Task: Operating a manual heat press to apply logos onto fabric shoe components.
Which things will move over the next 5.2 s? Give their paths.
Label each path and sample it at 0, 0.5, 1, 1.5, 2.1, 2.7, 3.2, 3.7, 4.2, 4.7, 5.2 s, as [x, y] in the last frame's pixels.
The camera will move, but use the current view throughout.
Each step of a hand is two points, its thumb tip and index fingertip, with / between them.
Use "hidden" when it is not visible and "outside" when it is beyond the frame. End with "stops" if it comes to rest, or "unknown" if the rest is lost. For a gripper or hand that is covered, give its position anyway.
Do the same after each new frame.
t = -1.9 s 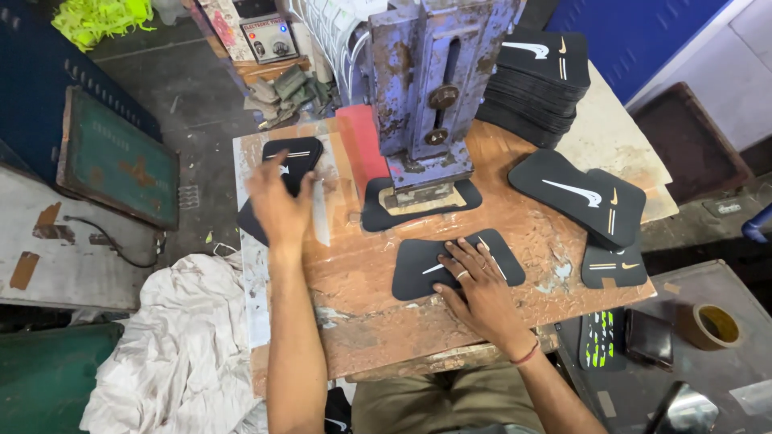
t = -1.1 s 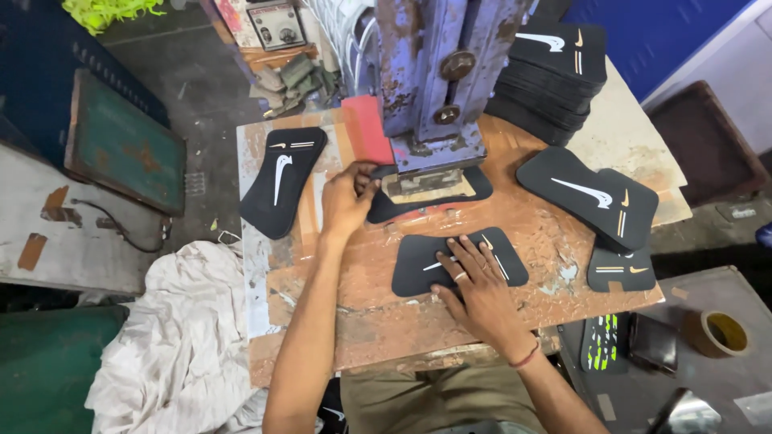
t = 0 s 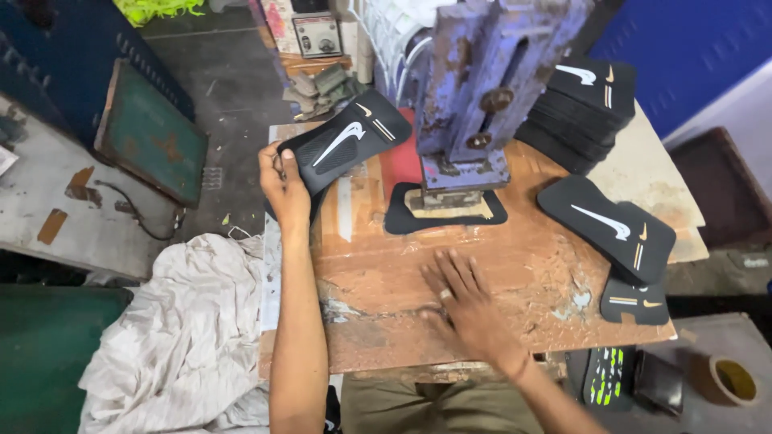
black fabric piece with white swoosh: [341, 145] [340, 146] [315, 158] [312, 172] [312, 187] [312, 187] [312, 187] hidden hidden hidden hidden
black fabric piece with white swoosh: [446, 209] [446, 209] [446, 209] [446, 209] [446, 209] [446, 209] [390, 170] [340, 146] [329, 146] [331, 160] [304, 181]
black fabric piece with white swoosh: [604, 227] [604, 227] [604, 227] [604, 227] [483, 280] [476, 279] [458, 242] [451, 212] stops
left hand: [288, 151]/[285, 145] [286, 154]/[284, 147] [281, 169]/[264, 158] [336, 195]/[306, 166] [324, 203]/[292, 161] [400, 210]/[399, 188] [356, 163]/[358, 157] [283, 155]/[282, 150] [279, 157]/[276, 148] [305, 165]/[274, 142] [287, 192]/[269, 174]
right hand: [424, 313]/[426, 266] [438, 322]/[441, 284] [442, 322]/[444, 287] [507, 276]/[521, 251] [461, 314]/[468, 282] [450, 313]/[459, 283] [418, 312]/[425, 258] [402, 273]/[411, 228] [440, 333]/[440, 290] [443, 329]/[444, 291] [465, 323]/[468, 288]

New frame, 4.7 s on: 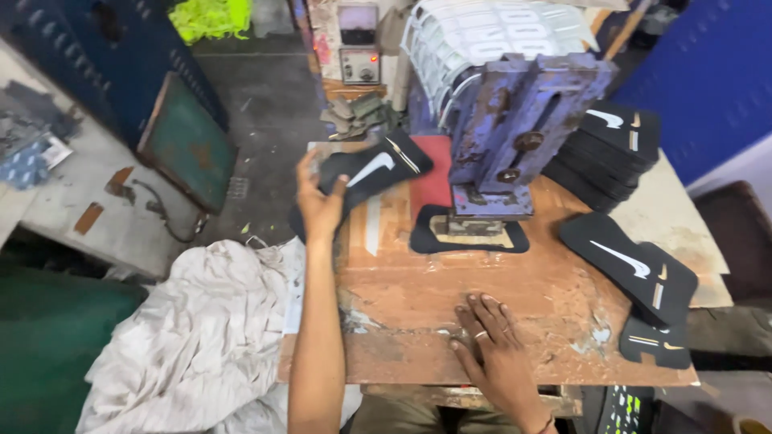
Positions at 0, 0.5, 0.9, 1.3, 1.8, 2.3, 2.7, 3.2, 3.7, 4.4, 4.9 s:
black fabric piece with white swoosh: [369, 170] [341, 188] [335, 180] [344, 193] [344, 193] [344, 193] hidden hidden hidden hidden hidden
black fabric piece with white swoosh: [469, 230] [469, 230] [469, 230] [469, 230] [469, 230] [472, 225] [377, 162] [370, 153] [361, 154] [345, 188] [360, 196]
black fabric piece with white swoosh: [626, 264] [626, 264] [622, 269] [487, 302] [486, 303] [483, 300] [468, 234] stops
left hand: [340, 175]/[314, 152] [318, 199]/[304, 182] [355, 200]/[319, 174] [354, 210]/[323, 171] [412, 220]/[404, 205] [422, 211]/[422, 198] [325, 167]/[323, 161] [313, 163]/[309, 157] [312, 167]/[305, 157] [329, 201]/[305, 176] [355, 215]/[324, 176]
right hand: [458, 345]/[461, 307] [479, 341]/[484, 307] [589, 303]/[590, 285] [468, 326]/[482, 303] [467, 329]/[478, 303] [433, 373]/[452, 317] [424, 289]/[436, 245] [438, 332]/[442, 287] [453, 344]/[456, 309] [456, 345]/[459, 312] [590, 304]/[593, 270]

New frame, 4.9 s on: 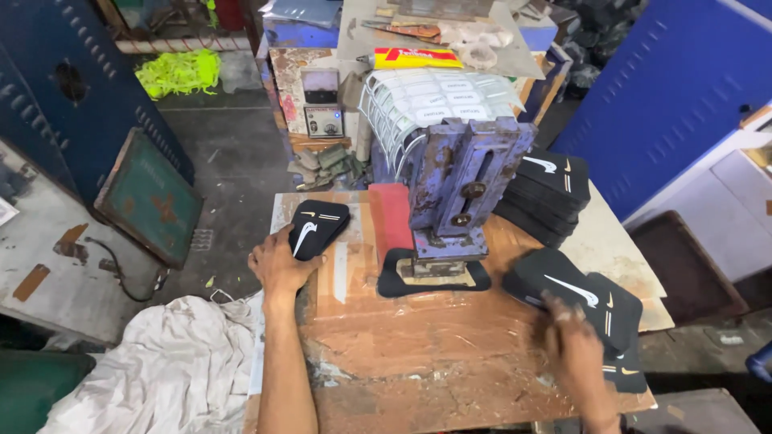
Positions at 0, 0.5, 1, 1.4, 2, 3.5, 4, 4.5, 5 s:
black fabric piece with white swoosh: [433, 274] [433, 274] [433, 274] [436, 270] [346, 212] [305, 231] [303, 239] [308, 227] [308, 230]
black fabric piece with white swoosh: [577, 295] [464, 337] [466, 341] [465, 342] [464, 340] [443, 274] [435, 270] stops
left hand: [323, 260]/[290, 225] [322, 258]/[287, 221] [387, 266]/[385, 250] [392, 261]/[388, 244] [312, 220]/[309, 214] [272, 245]/[265, 225] [365, 278]/[381, 272] [325, 241]/[287, 209] [321, 262]/[284, 224]
right hand: [551, 327]/[549, 294] [440, 366]/[446, 335] [443, 367]/[448, 337] [442, 369]/[447, 338] [440, 367]/[446, 336] [403, 335]/[410, 287] [397, 327]/[406, 287] [420, 376]/[421, 333] [433, 386]/[433, 352]

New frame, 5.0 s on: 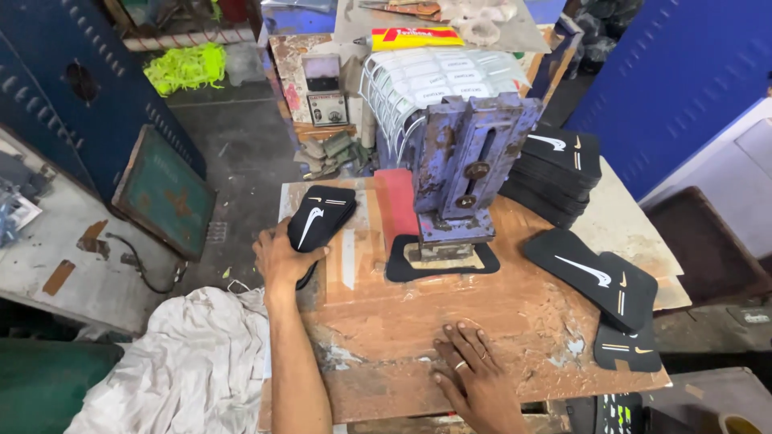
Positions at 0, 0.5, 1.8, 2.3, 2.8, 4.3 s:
right hand: [439, 377]/[440, 344] [442, 375]/[443, 343] [555, 427]/[568, 400] unknown

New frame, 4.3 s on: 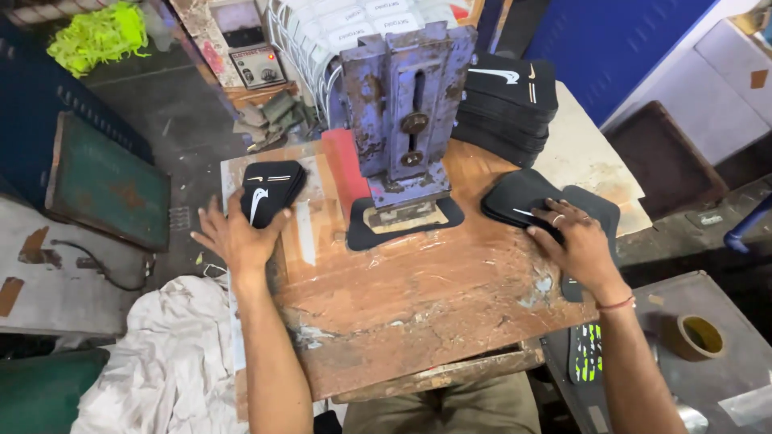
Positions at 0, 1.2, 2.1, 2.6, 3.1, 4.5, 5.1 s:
black fabric piece with white swoosh: [404, 222] [400, 205] [271, 162] [267, 159] [286, 191] [254, 214] [254, 214]
black fabric piece with white swoosh: [546, 215] [436, 279] [400, 217] [400, 217] [400, 217] [400, 217] [359, 197]
black fabric piece with white swoosh: hidden [544, 213] [544, 213] [544, 213] [544, 213] [435, 283] [428, 277]
left hand: [288, 214]/[241, 188] [356, 202]/[352, 188] [223, 186]/[219, 179] [222, 186]/[216, 179] [266, 200]/[242, 179] [349, 220]/[340, 196] [336, 193]/[335, 183]
right hand: [534, 229]/[538, 211] [405, 358]/[404, 303] [394, 320]/[390, 274] [405, 326]/[403, 292] [432, 318]/[432, 287] [426, 313]/[429, 288] [396, 355]/[399, 298]

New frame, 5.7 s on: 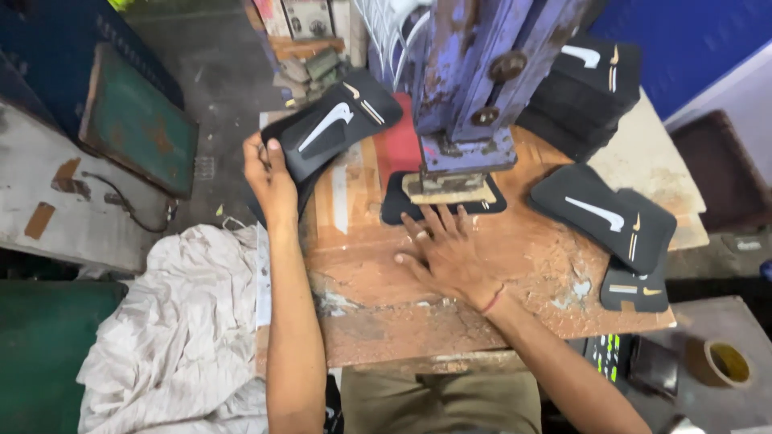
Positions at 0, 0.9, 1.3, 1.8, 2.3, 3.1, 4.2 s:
black fabric piece with white swoosh: [328, 125] [318, 118] [295, 152] [301, 155] [298, 160] [298, 160] hidden
black fabric piece with white swoosh: [443, 198] [443, 196] [443, 196] [443, 196] [443, 196] [450, 191] [333, 121]
black fabric piece with white swoosh: [602, 217] [602, 217] [601, 206] [487, 279] [486, 278] [450, 270] [441, 196]
left hand: [275, 140]/[272, 133] [267, 138]/[262, 127] [258, 169]/[243, 143] [322, 180]/[279, 149] [318, 181]/[277, 146] [394, 180]/[393, 166] [278, 136]/[277, 131]
right hand: [402, 261]/[409, 217] [431, 314]/[435, 279] [549, 238]/[579, 204] [489, 301]/[484, 279] [550, 259]/[564, 233] [408, 336]/[417, 286] [426, 316]/[429, 271]

